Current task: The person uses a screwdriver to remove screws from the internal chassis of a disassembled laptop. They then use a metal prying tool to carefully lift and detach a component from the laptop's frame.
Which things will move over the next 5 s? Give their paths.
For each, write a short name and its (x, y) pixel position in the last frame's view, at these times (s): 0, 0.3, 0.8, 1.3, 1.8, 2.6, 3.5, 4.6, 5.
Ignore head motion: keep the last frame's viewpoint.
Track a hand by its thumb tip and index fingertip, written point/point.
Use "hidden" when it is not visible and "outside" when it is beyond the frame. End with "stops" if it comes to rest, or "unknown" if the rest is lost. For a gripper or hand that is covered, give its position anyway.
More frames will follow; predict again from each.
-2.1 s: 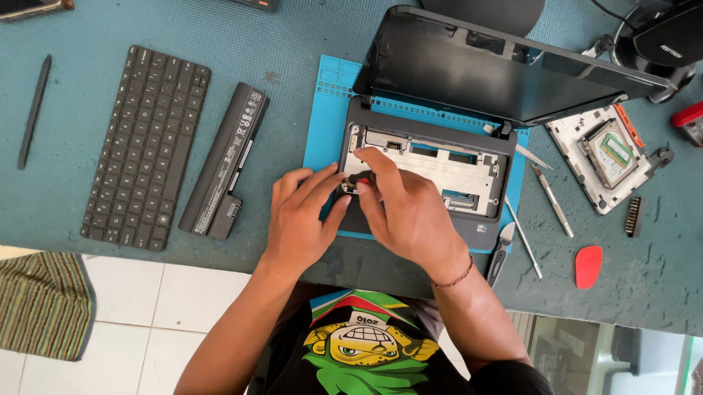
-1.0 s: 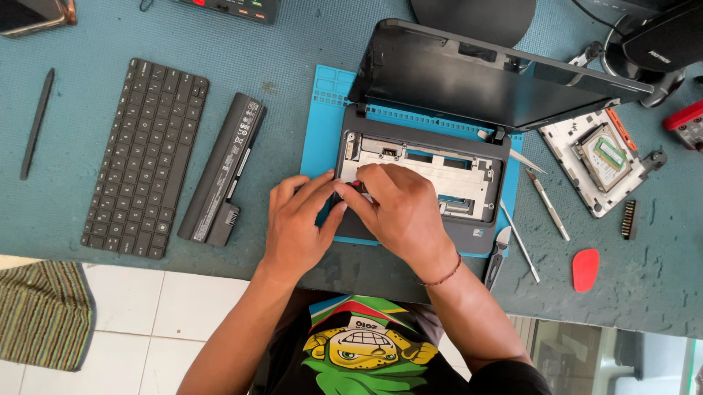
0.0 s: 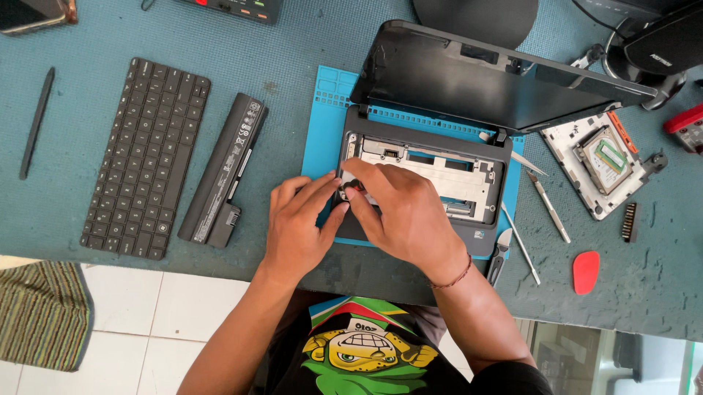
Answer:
black and red screwdriver: (354, 188) (355, 188) (362, 189) (359, 190) (355, 191) (359, 184) (353, 184) (497, 250) (507, 243)
left hand: (345, 203)/(340, 182) (345, 203)/(341, 182) (345, 202)/(341, 181) (347, 203)/(339, 184) (345, 203)/(340, 184) (346, 204)/(341, 183) (346, 205)/(339, 183) (365, 210)/(352, 189) (430, 237)/(423, 214)
right hand: (348, 188)/(346, 171) (340, 189)/(358, 180) (354, 192)/(355, 172) (345, 185)/(353, 189) (335, 193)/(369, 191) (333, 180)/(365, 179) (343, 189)/(358, 180) (485, 246)/(486, 243) (496, 243)/(502, 239)

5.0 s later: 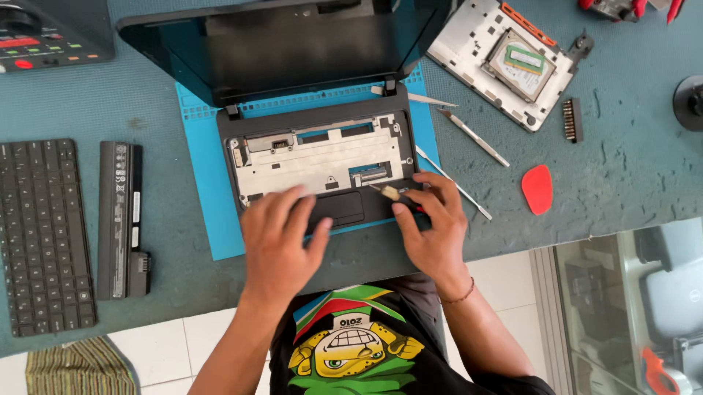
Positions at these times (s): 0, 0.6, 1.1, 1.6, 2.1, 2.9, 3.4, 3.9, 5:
black and red screwdriver: (404, 200) (425, 183) (435, 163) (432, 146) stops
left hand: (329, 220)/(313, 200) (373, 218)/(363, 192) (368, 193)/(357, 179) (359, 188)/(350, 181) (336, 192)/(341, 183) (342, 183)/(341, 177) (335, 178)/(336, 181) (347, 200)/(344, 190) (344, 201)/(348, 186)
right hand: (398, 202)/(403, 195) (421, 181)/(426, 174) (441, 167)/(443, 154) (436, 150)/(441, 137) (364, 187)/(359, 182) (355, 195)/(350, 190) (355, 195)/(352, 186) (354, 193)/(349, 188) (358, 189)/(352, 184)

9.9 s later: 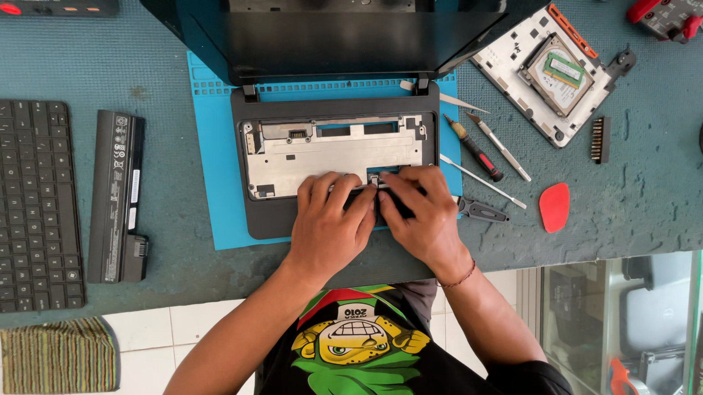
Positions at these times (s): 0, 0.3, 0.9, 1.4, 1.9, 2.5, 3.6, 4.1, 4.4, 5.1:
left hand: (368, 197)/(372, 190) (369, 197)/(374, 186) (370, 197)/(374, 187) (370, 197)/(374, 185) (372, 196)/(375, 187) (373, 198)/(375, 188) (371, 197)/(368, 182) (363, 183)/(361, 182) (366, 180)/(360, 183) (371, 179)/(363, 179)
right hand: (384, 190)/(382, 175) (383, 190)/(380, 187) (383, 194)/(380, 189) (384, 194)/(382, 185) (384, 195)/(381, 184) (384, 195)/(380, 184) (387, 198)/(382, 184) (380, 187)/(384, 187) (375, 198)/(375, 191) (379, 195)/(385, 181)

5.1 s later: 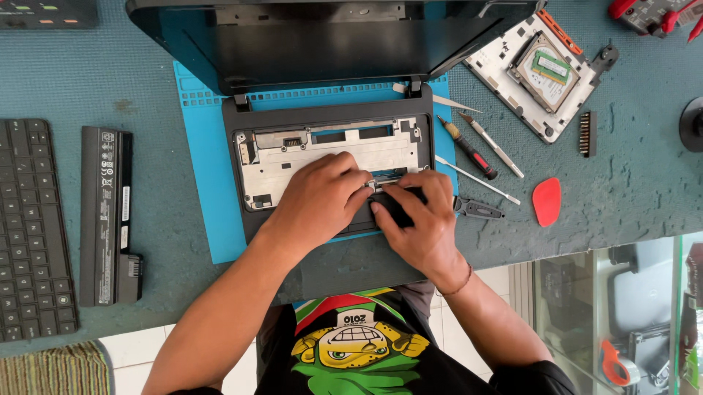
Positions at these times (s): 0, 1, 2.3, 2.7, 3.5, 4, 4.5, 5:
left hand: (369, 184)/(361, 185) (371, 178)/(360, 192) (362, 184)/(367, 188) (363, 181)/(362, 192) (365, 181)/(351, 200) (366, 181)/(349, 202) (368, 196)/(369, 200) (371, 196)/(367, 201)
right hand: (378, 200)/(384, 186) (380, 199)/(379, 191) (381, 204)/(374, 190) (375, 208)/(374, 190) (370, 209)/(375, 189) (369, 209)/(373, 193) (416, 208)/(426, 189) (448, 166)/(452, 153)

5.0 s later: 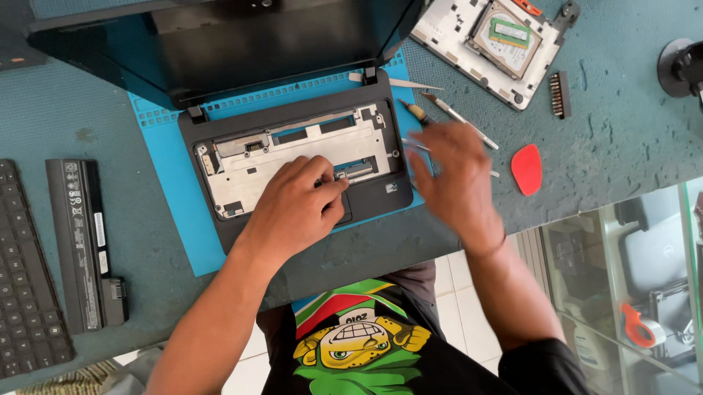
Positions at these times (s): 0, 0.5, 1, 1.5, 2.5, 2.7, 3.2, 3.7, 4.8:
silver tweezers: (397, 82) (384, 72) (462, 57) (412, 163) (400, 174) stops
left hand: (339, 189)/(337, 195) (369, 185)/(375, 174) (376, 186)/(375, 177) (349, 194)/(334, 187) (350, 192)/(339, 184) (351, 192)/(340, 184) (350, 192)/(343, 183) (353, 193)/(344, 182) (363, 198)/(341, 182)
right hand: (410, 148)/(412, 135) (394, 88)/(390, 69) (472, 79)/(472, 74) (392, 177)/(417, 173) (386, 178)/(396, 169) stops

